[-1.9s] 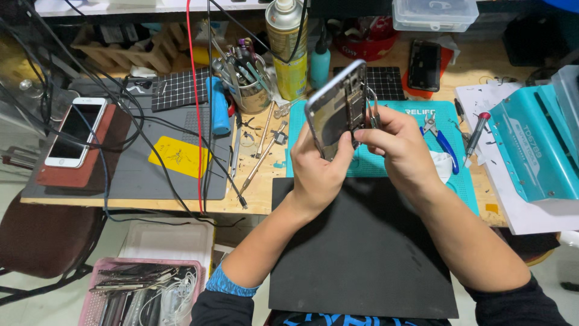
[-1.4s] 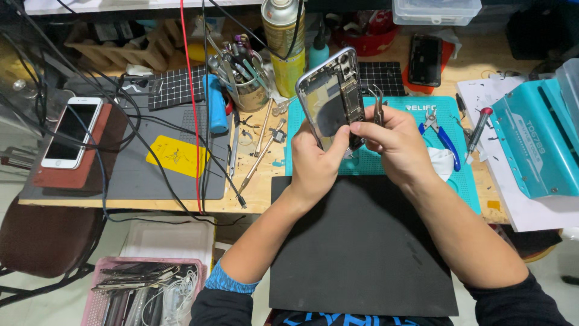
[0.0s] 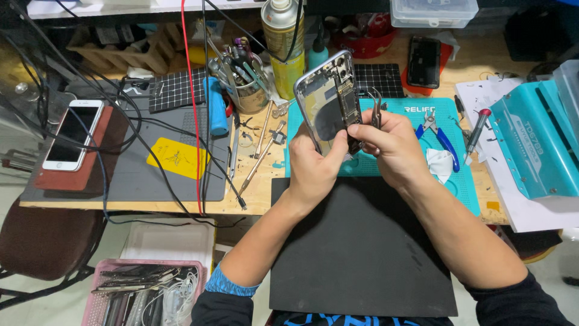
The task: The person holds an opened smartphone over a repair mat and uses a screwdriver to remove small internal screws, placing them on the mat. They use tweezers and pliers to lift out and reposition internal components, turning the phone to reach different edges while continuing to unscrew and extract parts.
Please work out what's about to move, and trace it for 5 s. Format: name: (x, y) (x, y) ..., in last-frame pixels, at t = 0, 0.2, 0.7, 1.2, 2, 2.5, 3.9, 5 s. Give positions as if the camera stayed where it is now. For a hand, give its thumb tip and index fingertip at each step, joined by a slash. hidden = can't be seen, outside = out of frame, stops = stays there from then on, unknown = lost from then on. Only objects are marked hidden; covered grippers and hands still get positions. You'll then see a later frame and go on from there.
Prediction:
opened smartphone chassis: (329, 104) (325, 105) (322, 105) (323, 107) (322, 108) (322, 109) (318, 109) (318, 119)
curved metal tweezers: (376, 108) (375, 109) (374, 107) (375, 110) (376, 111) (377, 114) (378, 115) (381, 136)

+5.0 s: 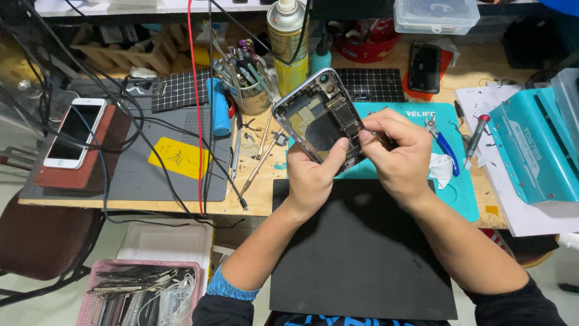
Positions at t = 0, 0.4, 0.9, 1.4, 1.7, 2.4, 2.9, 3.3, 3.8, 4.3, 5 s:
opened smartphone chassis: (321, 120) (317, 115) (328, 108) (343, 104) (351, 102) (387, 102) (377, 104) (368, 111) (364, 114) (364, 118) (362, 120)
curved metal tweezers: (384, 139) (382, 134) hidden hidden hidden (448, 158) (456, 140) (437, 135) (431, 133) (421, 129) (418, 129)
left hand: (343, 142)/(346, 129) (345, 129)/(341, 118) (351, 122)/(347, 111) (366, 120)/(362, 111) (375, 121)/(371, 113) (413, 127)/(410, 116) (400, 131)/(401, 119) (396, 141)/(397, 127) (392, 144)/(393, 128) (388, 146)/(390, 128) (380, 145)/(386, 128)
right hand: (361, 134)/(359, 130) (355, 129)/(355, 119) (383, 123)/(381, 107) (388, 128)/(387, 118) (395, 129)/(396, 119) (432, 135)/(435, 126) (429, 139)/(432, 123) (410, 147)/(410, 129) (400, 140)/(402, 132) (396, 139)/(395, 133) (393, 140)/(390, 133)

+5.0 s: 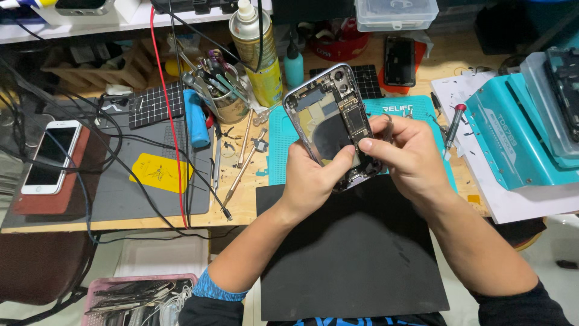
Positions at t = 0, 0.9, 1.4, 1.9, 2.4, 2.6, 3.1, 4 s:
opened smartphone chassis: (332, 125) (327, 127) (327, 126) (322, 123) (320, 123) (322, 122) (318, 122) (329, 133)
curved metal tweezers: (388, 129) (382, 129) (382, 131) (377, 136) (377, 132) (378, 131) (381, 131) (383, 121)
left hand: (350, 150)/(356, 131) (338, 147)/(347, 133) (336, 142)/(344, 129) (343, 140)/(343, 129) (336, 134)/(339, 121) (341, 134)/(340, 121) (341, 138)/(338, 124) (344, 150)/(341, 132)
right hand: (365, 143)/(361, 135) (358, 144)/(356, 137) (358, 139)/(358, 136) (354, 137)/(350, 134) (360, 133)/(350, 131) (359, 132)/(351, 131) (355, 133)/(350, 130) (356, 127)/(354, 121)

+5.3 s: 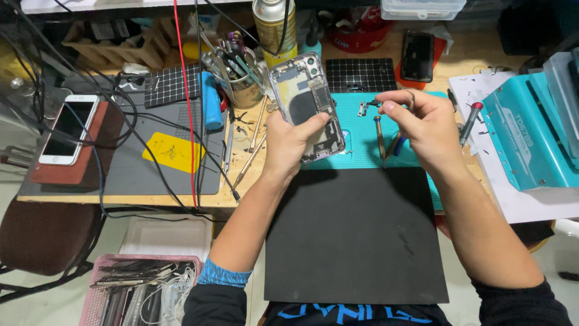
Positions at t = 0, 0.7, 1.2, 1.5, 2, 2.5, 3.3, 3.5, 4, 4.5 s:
opened smartphone chassis: (306, 107) (334, 113) (333, 126) (301, 113) (278, 126) (285, 122) (306, 125) (306, 125) (303, 120) (323, 122)
curved metal tweezers: (410, 103) (391, 141) (378, 138) (404, 92) (379, 110) (400, 82) (367, 77) (367, 77) (365, 76) (377, 98)
left hand: (325, 116)/(323, 104) (322, 127)/(341, 113) (332, 144)/(318, 93) (285, 104)/(302, 88) (254, 105)/(291, 102) (260, 96)/(297, 99) (310, 107)/(322, 91) (313, 111)/(320, 94) (309, 94)/(319, 85) (323, 99)/(339, 94)
right hand: (386, 107)/(380, 100) (349, 155)/(359, 110) (351, 164)/(348, 122) (380, 94)/(379, 83) (369, 119)/(367, 109) (385, 86)/(386, 77) (349, 86)/(354, 78) (348, 87)/(353, 74) (348, 88)/(353, 83) (360, 106)/(360, 100)

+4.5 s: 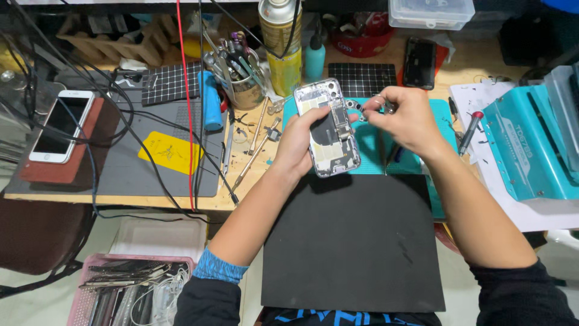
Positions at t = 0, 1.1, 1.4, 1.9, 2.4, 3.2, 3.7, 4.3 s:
opened smartphone chassis: (327, 128) (336, 146) (337, 147) (331, 149) (331, 157) (331, 160) (330, 157) (336, 152)
curved metal tweezers: (382, 104) (365, 140) (361, 143) (380, 141) (385, 114) (396, 109) (401, 113) (401, 122)
small dual-lens camera module: (354, 105) (349, 112) (347, 115) (345, 117) (349, 125) stops
left hand: (328, 104)/(344, 99) (331, 124)/(346, 120) (332, 125)/(347, 120) (330, 125)/(345, 119) (333, 131)/(343, 127) (332, 132)/(343, 128) (334, 134)/(341, 128) (336, 138)/(339, 128)
right hand: (364, 112)/(364, 106) (362, 124)/(359, 119) (358, 125)/(355, 118) (350, 133)/(350, 117) (351, 126)/(354, 101) (358, 121)/(356, 119) (363, 121)/(359, 120) (361, 133)/(359, 130)

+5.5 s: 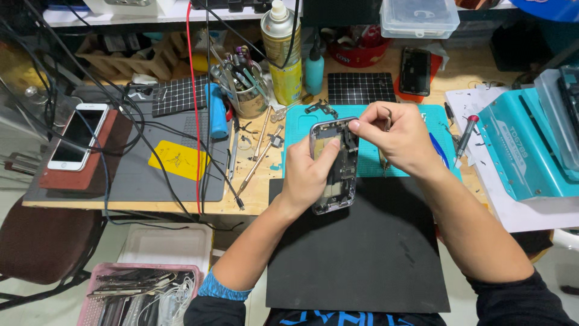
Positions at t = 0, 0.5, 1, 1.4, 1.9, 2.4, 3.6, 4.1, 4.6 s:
opened smartphone chassis: (334, 165) (328, 157) (328, 158) (322, 150) (293, 146) (300, 137) (329, 137) (345, 146) (340, 144)
curved metal tweezers: (387, 120) (386, 125) (386, 128) (394, 117) (361, 101) (400, 109) (399, 89) (357, 114) (350, 125)
small dual-lens camera module: (348, 133) (341, 119) (342, 120) (327, 113) (279, 117) (286, 112) (306, 116) (324, 121) (323, 123)
small black flex cable with silver bracket: hidden hidden hidden (365, 121) (365, 121) (365, 121) (360, 108) (333, 126) (329, 127)
left hand: (336, 142)/(342, 135) (335, 135)/(336, 123) (335, 133)/(333, 119) (319, 121)/(320, 114) (257, 120)/(280, 111) (254, 110)/(285, 100) (291, 133)/(299, 111) (305, 137)/(319, 115) (322, 155)/(320, 119)
right hand: (353, 124)/(358, 130) (353, 134)/(353, 137) (351, 138)/(353, 138) (367, 120)/(367, 116) (351, 106)/(350, 99) (387, 112)/(390, 104) (382, 104)/(382, 104) (340, 125)/(345, 130) (336, 134)/(339, 118)

